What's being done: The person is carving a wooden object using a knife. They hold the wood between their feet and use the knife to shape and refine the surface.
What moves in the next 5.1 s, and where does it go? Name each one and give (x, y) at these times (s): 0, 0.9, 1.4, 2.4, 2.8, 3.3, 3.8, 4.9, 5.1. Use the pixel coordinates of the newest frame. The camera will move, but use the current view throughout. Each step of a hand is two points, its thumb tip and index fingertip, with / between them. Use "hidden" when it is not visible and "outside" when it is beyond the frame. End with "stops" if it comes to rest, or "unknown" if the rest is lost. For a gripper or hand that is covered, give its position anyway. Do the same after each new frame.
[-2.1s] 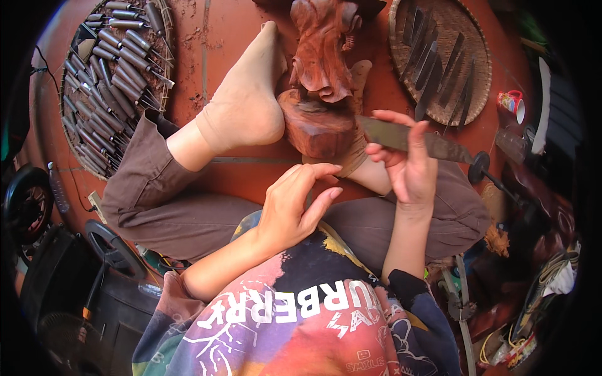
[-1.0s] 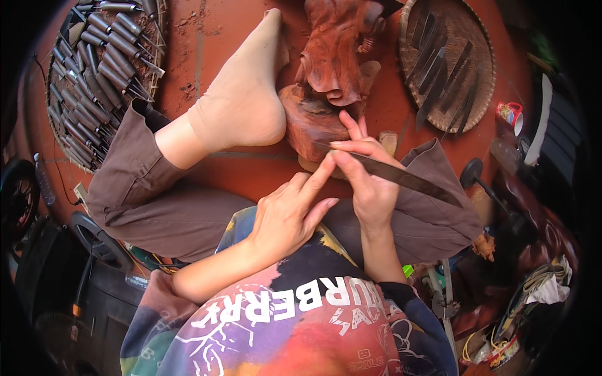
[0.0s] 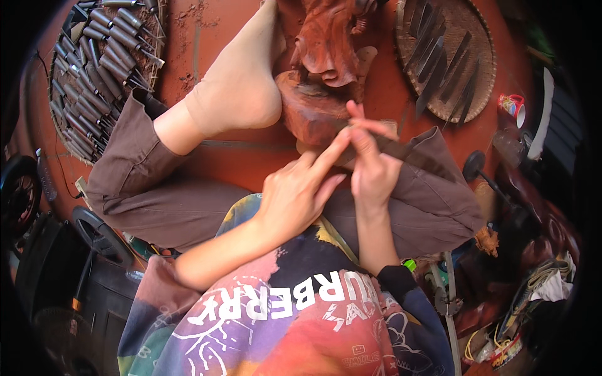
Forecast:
brownish steel carving knife: (400, 150) (391, 164) (394, 139) (398, 124) (441, 149) (403, 133) (417, 116) (409, 108) (413, 94)
left hand: (335, 184)/(342, 136) (320, 133)/(333, 117) (327, 117)/(341, 108) (326, 108)/(339, 102) (337, 166)/(343, 127) (371, 202)/(395, 156) (391, 196)/(410, 126) (412, 200)/(422, 122) (420, 185)/(427, 112)
right hand: (351, 133)/(350, 125) (335, 144)/(332, 137) (342, 124)/(338, 119) (343, 109)/(341, 103) (424, 118)/(416, 98) (347, 138)/(343, 116) (352, 125)/(343, 108) (367, 114)/(359, 110) (377, 98)/(367, 96)

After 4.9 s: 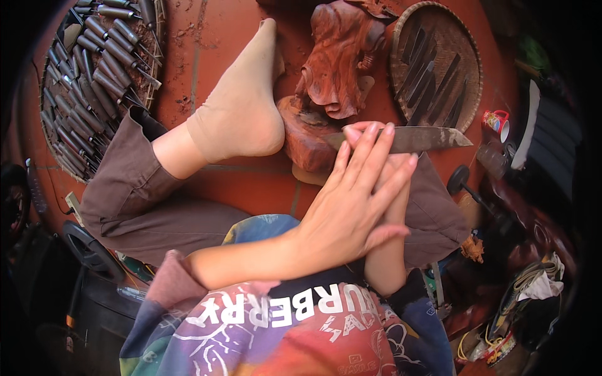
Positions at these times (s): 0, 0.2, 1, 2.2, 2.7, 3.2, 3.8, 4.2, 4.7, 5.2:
brownish steel carving knife: (403, 139) (407, 126) (404, 123) (409, 115) (401, 100) (402, 103) (403, 115) (401, 115) (407, 110) (468, 120)
left hand: (403, 225)/(414, 156) (410, 211)/(419, 145) (408, 209)/(418, 143) (402, 207)/(420, 149) (413, 195)/(422, 131) (409, 197)/(415, 130) (409, 208)/(417, 139) (407, 212)/(416, 145) (399, 191)/(410, 137) (355, 177)/(384, 154)
right hand: (363, 145)/(355, 141) (373, 130)/(363, 126) (369, 127)/(359, 121) (379, 130)/(369, 117) (375, 131)/(366, 120) (372, 129)/(365, 118) (368, 136)/(362, 125) (370, 141)/(365, 130) (365, 127)/(361, 117) (458, 126)/(462, 124)

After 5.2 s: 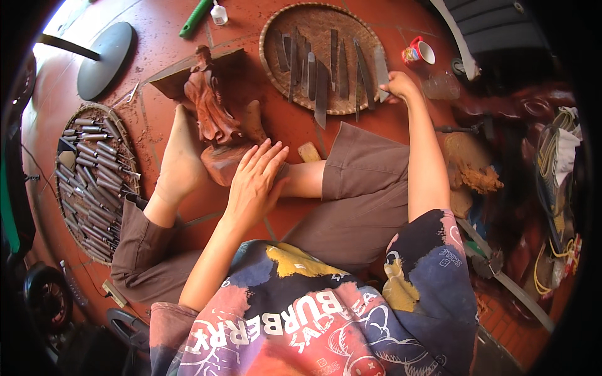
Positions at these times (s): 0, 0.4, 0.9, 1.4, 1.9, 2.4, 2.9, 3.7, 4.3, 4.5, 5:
wide grey steel carving knife: (322, 94) (323, 95) (292, 102) (245, 118) (244, 101) (243, 100) (244, 101) (253, 101) (255, 101) (259, 105) (257, 99)
left hand: (283, 179)/(287, 148) (280, 181)/(286, 154) (312, 205)/(316, 175) (319, 190)/(303, 138) (324, 167)/(296, 114) (324, 164)/(296, 113) (327, 181)/(297, 122) (326, 165)/(292, 112) (329, 163)/(292, 111) (326, 167)/(292, 114) (324, 157)/(286, 108)
right hand: (379, 84)/(383, 79) (314, 95)/(326, 100) (297, 91)/(285, 94) (256, 140)/(258, 135) (263, 126)/(261, 128) (267, 124)/(257, 131) (253, 138)/(253, 138) (263, 132)/(262, 131) (265, 127)/(261, 128) (269, 132)/(264, 132) (271, 118)/(260, 124)

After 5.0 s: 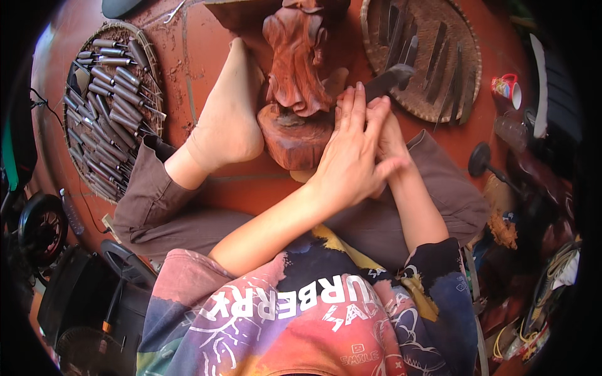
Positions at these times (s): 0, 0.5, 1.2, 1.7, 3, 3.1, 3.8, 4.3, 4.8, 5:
carved reddish wooden statue: (296, 83) (296, 83) (296, 83) (296, 83) (296, 83) (296, 83) (296, 83) (291, 82) (284, 94) (285, 91)
wide grey steel carving knife: (374, 88) (376, 104) (361, 110) (370, 98) (371, 90) (371, 91) (387, 81) (413, 88) (415, 97) (414, 99)
left hand: (403, 174)/(388, 102) (405, 189)/(389, 114) (364, 203)/(329, 134) (360, 184)/(333, 122) (368, 179)/(331, 121) (369, 181)/(331, 123) (364, 171)/(361, 127) (307, 150)/(333, 119) (292, 156)/(308, 132) (293, 153)/(314, 129)
right hand: (360, 100)/(343, 99) (366, 109)/(342, 106) (340, 119)/(338, 109) (340, 109)/(342, 101) (339, 107)/(341, 99) (338, 107)/(340, 100) (357, 84)/(359, 76) (396, 82)/(392, 75) (406, 89)/(401, 82) (404, 92)/(398, 84)

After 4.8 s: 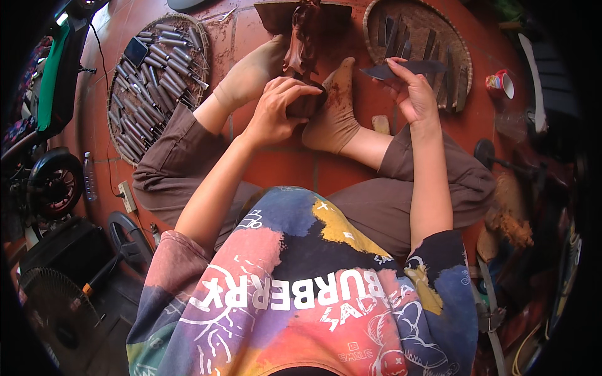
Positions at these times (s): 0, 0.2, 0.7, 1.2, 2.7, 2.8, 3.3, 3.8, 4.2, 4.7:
wide grey steel carving knife: (403, 69) (403, 72) (411, 66) (470, 61) (354, 54) (356, 59) (353, 58) (394, 119) (364, 113) (348, 104)
left hand: (306, 119)/(318, 92) (307, 117)/(324, 91) (304, 110)/(324, 91) (302, 113)/(320, 93) (317, 78)/(311, 34) (320, 88)/(311, 42) (323, 87)/(313, 44) (347, 158)/(343, 144) (375, 161)/(370, 161) (283, 97)/(328, 100)
right hand: (393, 61)/(390, 59) (393, 65)/(390, 63) (399, 57)/(386, 57) (485, 68)/(458, 38) (319, 32)/(319, 36) (322, 36)/(320, 41) (322, 38)/(322, 43) (354, 137)/(351, 127) (346, 95)/(353, 69) (316, 89)/(320, 92)

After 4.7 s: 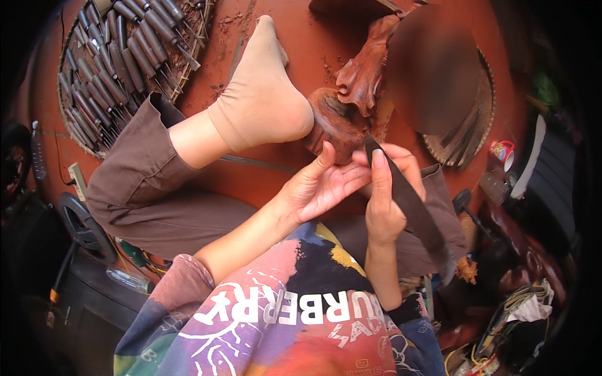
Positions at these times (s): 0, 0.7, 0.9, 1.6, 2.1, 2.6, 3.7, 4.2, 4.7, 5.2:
wide grey steel carving knife: (406, 199) (397, 191) (399, 186) (392, 190) (404, 184) (398, 195) (374, 202) (410, 185) (387, 199) (427, 151)
left hand: (324, 140)/(367, 149) (341, 141)/(363, 142) (343, 142)/(364, 141) (336, 143)/(356, 138) (350, 141)/(362, 137) (337, 143)/(357, 143) (324, 148)/(348, 143) (354, 143)/(362, 138) (342, 155)/(355, 151) (374, 216)/(376, 178)
right hand: (375, 156)/(376, 157) (356, 137)/(353, 126) (351, 137)/(351, 130) (353, 142)/(352, 132) (367, 140)/(357, 138) (354, 143)/(349, 137) (339, 154)/(340, 151) (371, 149)/(362, 143) (354, 158)/(353, 157) (395, 128)/(384, 127)

